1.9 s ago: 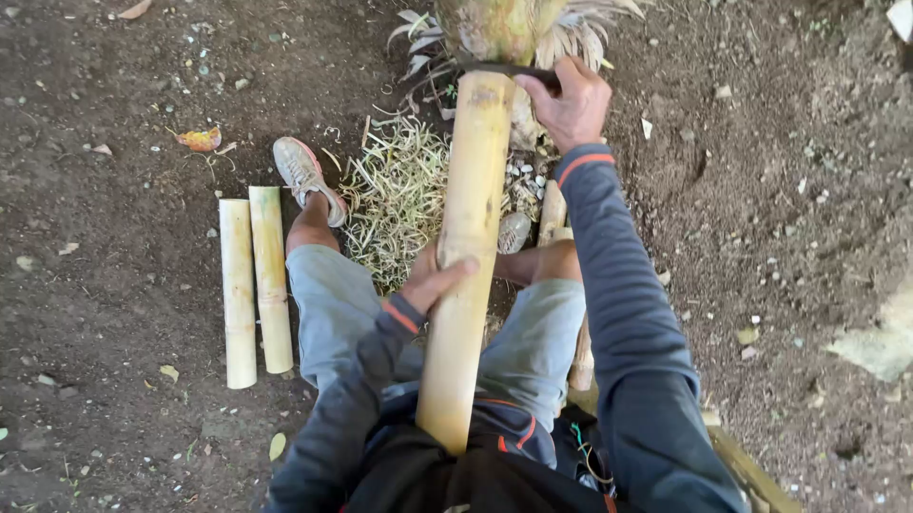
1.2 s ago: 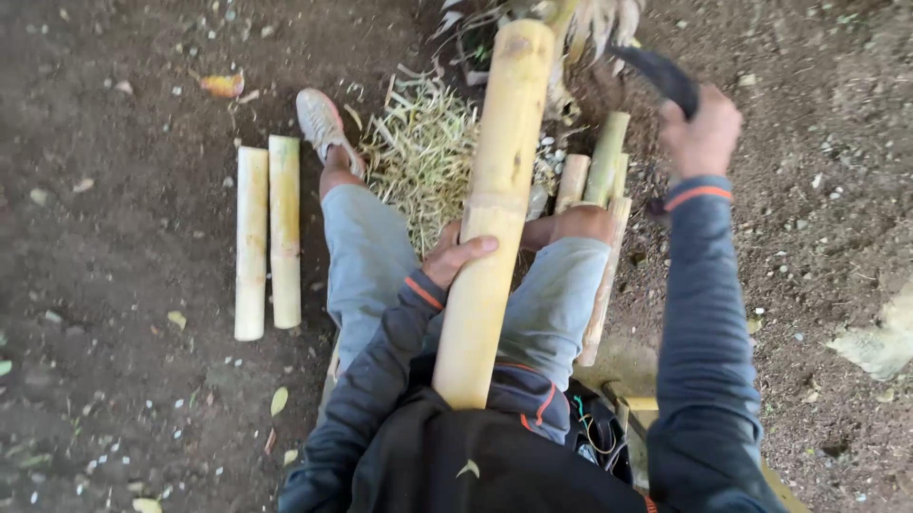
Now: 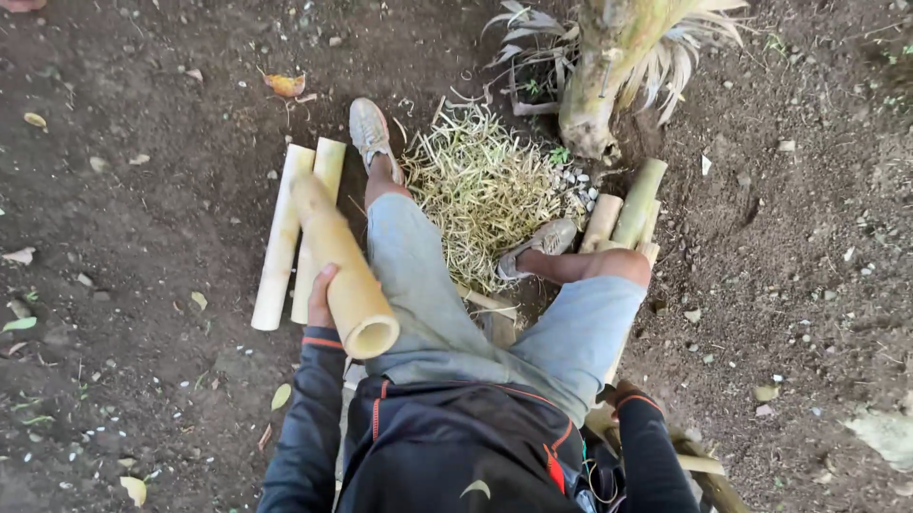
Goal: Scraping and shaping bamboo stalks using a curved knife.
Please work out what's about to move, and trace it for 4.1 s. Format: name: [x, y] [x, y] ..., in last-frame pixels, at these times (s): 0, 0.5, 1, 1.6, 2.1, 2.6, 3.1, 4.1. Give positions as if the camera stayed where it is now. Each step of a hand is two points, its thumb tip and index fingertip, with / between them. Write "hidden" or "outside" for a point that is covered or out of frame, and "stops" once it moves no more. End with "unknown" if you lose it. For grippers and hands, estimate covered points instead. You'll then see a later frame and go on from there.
pale scraped bamboo tube: [342, 264] [309, 202] [357, 154] [359, 168] [358, 138] [412, 114] stops
curved knife: hidden hidden hidden hidden hidden [630, 273] [631, 244] [638, 282]
green bamboo tube: hidden hidden hidden hidden hidden [577, 293] [577, 293] [589, 323]
left hand: [332, 268]/[364, 271] [317, 227]/[322, 228] [352, 201]/[349, 199] [333, 259]/[338, 254] [370, 225]/[368, 218] [364, 204]/[341, 190] [405, 199]/[369, 175] [413, 209]/[382, 181]
right hand: [600, 394]/[615, 400] [612, 397]/[621, 397] [610, 405]/[617, 407] [612, 421]/[616, 425] [605, 404]/[611, 413] [620, 300]/[628, 297] [620, 262]/[628, 269] [630, 303]/[638, 310]

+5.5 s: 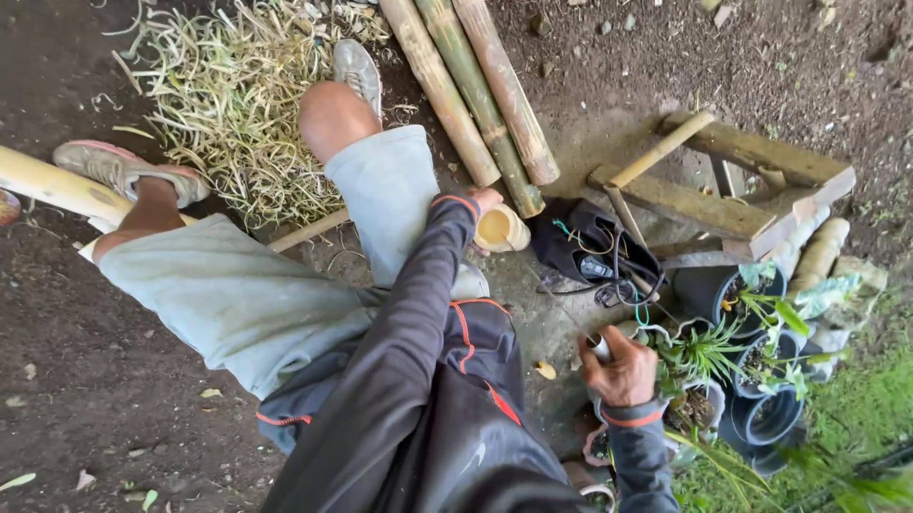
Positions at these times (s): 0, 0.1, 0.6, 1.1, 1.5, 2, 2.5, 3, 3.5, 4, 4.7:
curved knife: [599, 346] [606, 342] [692, 228] [624, 214] [584, 206] outside outside outside hidden hidden outside
green bamboo tube: [502, 229] [502, 226] [508, 245] [519, 242] [536, 233] [416, 173] [336, 163] [299, 183] [344, 175] [335, 193] [329, 189]
left hand: [500, 196]/[494, 201] [499, 196]/[494, 202] [491, 272]/[522, 227] [543, 257]/[527, 245] [514, 311]/[519, 254] [417, 413]/[361, 326] [395, 386]/[316, 318] [354, 292]/[234, 222] [360, 314]/[329, 264] [393, 338]/[295, 291] [384, 321]/[328, 280]
right hand: [588, 338]/[599, 345] [596, 341]/[602, 340] [640, 270]/[632, 281] [544, 252]/[536, 256] [563, 217]/[557, 202] [460, 82]/[451, 88] [360, 46]/[314, 42] [302, 61]/[297, 60] [354, 43]/[258, 81] [338, 61]/[258, 74] [296, 30]/[278, 37]

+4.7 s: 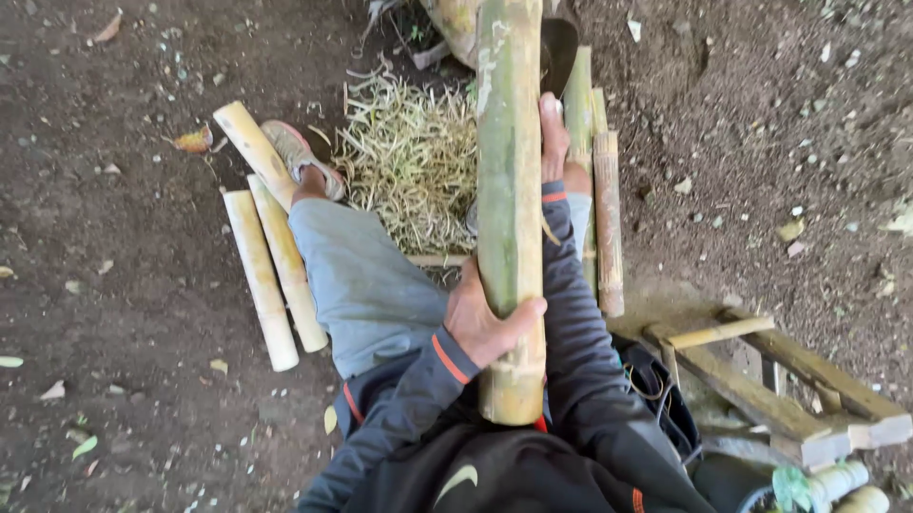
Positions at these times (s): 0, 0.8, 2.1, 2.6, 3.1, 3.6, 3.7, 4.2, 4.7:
curved knife: [558, 60] [525, 94] [488, 91] [503, 142] [543, 141] [544, 103] [569, 69] [554, 106] [512, 163]
green bamboo tube: [511, 200] [488, 218] [443, 199] [452, 194] [447, 184] [455, 179] [455, 179] [458, 184] [448, 171]
left hand: [536, 297]/[495, 254] [517, 345]/[467, 280] [462, 304]/[444, 257] [467, 311]/[445, 264] [434, 305]/[444, 277] [410, 236]/[411, 224] [416, 234]/[419, 224] [462, 288]/[474, 273] [455, 264]/[457, 240]
right hand: [552, 94]/[527, 96] [523, 136]/[496, 135] [465, 122]/[456, 133] [488, 134]/[483, 155] [521, 137]/[527, 145] [532, 134]/[539, 127] [544, 128]/[543, 120] [540, 167]/[526, 147] [494, 222]/[488, 235]

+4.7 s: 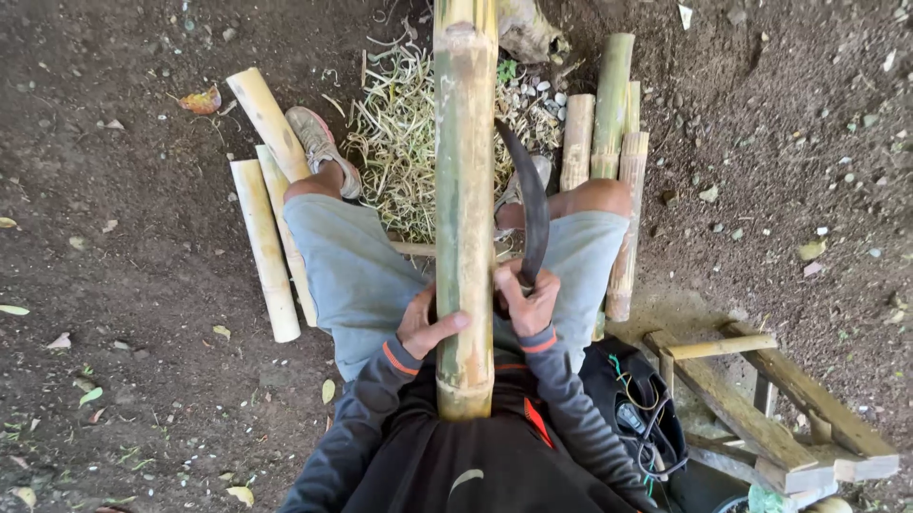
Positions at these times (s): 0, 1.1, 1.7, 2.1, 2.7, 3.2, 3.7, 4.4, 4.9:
curved knife: [534, 207] [513, 157] [469, 179] [453, 123] [466, 89] [469, 97] [472, 120] [479, 121] [457, 34]
green bamboo tube: [465, 200] [466, 218] [466, 222] [466, 203] stops
left hand: [462, 316]/[466, 280] [473, 259]/[472, 229] [477, 257]/[470, 230] [388, 129]/[387, 132] [376, 25]/[385, 44] [376, 42]/[394, 61] [377, 71]/[395, 88] [390, 46]/[404, 67] outside
right hand: [507, 267]/[499, 278] [513, 204]/[523, 179] [484, 204]/[497, 169] [501, 147]/[501, 99] [524, 47]/[583, 2] [574, 20]/[573, 21] [569, 38]/[571, 38] [591, 51]/[597, 50] outside

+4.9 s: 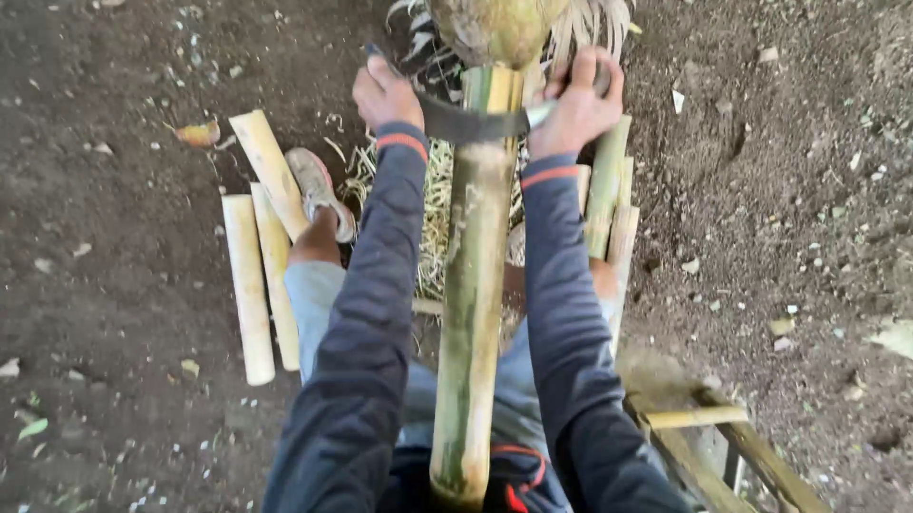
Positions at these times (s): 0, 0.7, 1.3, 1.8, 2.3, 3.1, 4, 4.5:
curved knife: [478, 127] [486, 143] [494, 194] [493, 185] [489, 174] [490, 191] [495, 194] [496, 184]
left hand: [379, 61]/[391, 76] [386, 78]/[395, 93] [400, 126]/[415, 140] [399, 119]/[409, 134] [391, 106]/[397, 111] [399, 120]/[408, 126] [405, 117]/[411, 125] [407, 106]/[412, 119]
right hand: [585, 49]/[587, 48] [588, 77]/[595, 80] [600, 128]/[605, 132] [596, 124]/[602, 127] [589, 114]/[591, 115] [584, 144]/[586, 143] [582, 153]/[580, 148] [578, 144]/[574, 150]

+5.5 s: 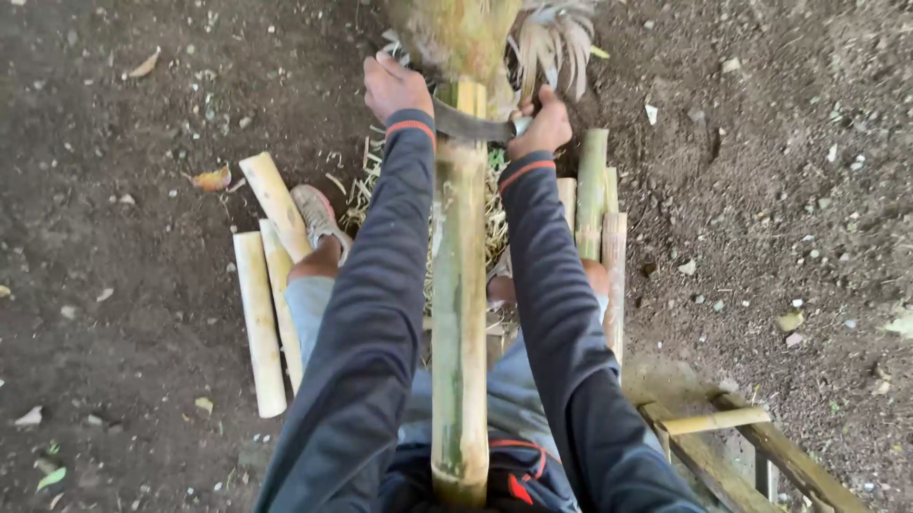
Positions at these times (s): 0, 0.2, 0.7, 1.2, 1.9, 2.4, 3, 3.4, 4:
curved knife: [471, 128] [473, 149] [459, 144] [472, 133] [462, 148] [466, 148] [460, 177] [463, 169] [465, 168]
left hand: [384, 55]/[388, 67] [388, 81]/[389, 86] [374, 87]/[376, 89] [383, 63]/[389, 74] [382, 71]/[378, 71] [379, 57]/[376, 64] [368, 119]/[377, 126] [369, 114]/[384, 125] [366, 115]/[369, 119]
right hand: [548, 88]/[545, 93] [552, 108]/[546, 117] [541, 104]/[534, 112] [553, 90]/[549, 96] [539, 112]/[533, 123] [539, 118]/[533, 123] [541, 126]/[537, 121] [537, 122]/[532, 125] [542, 117]/[536, 120]

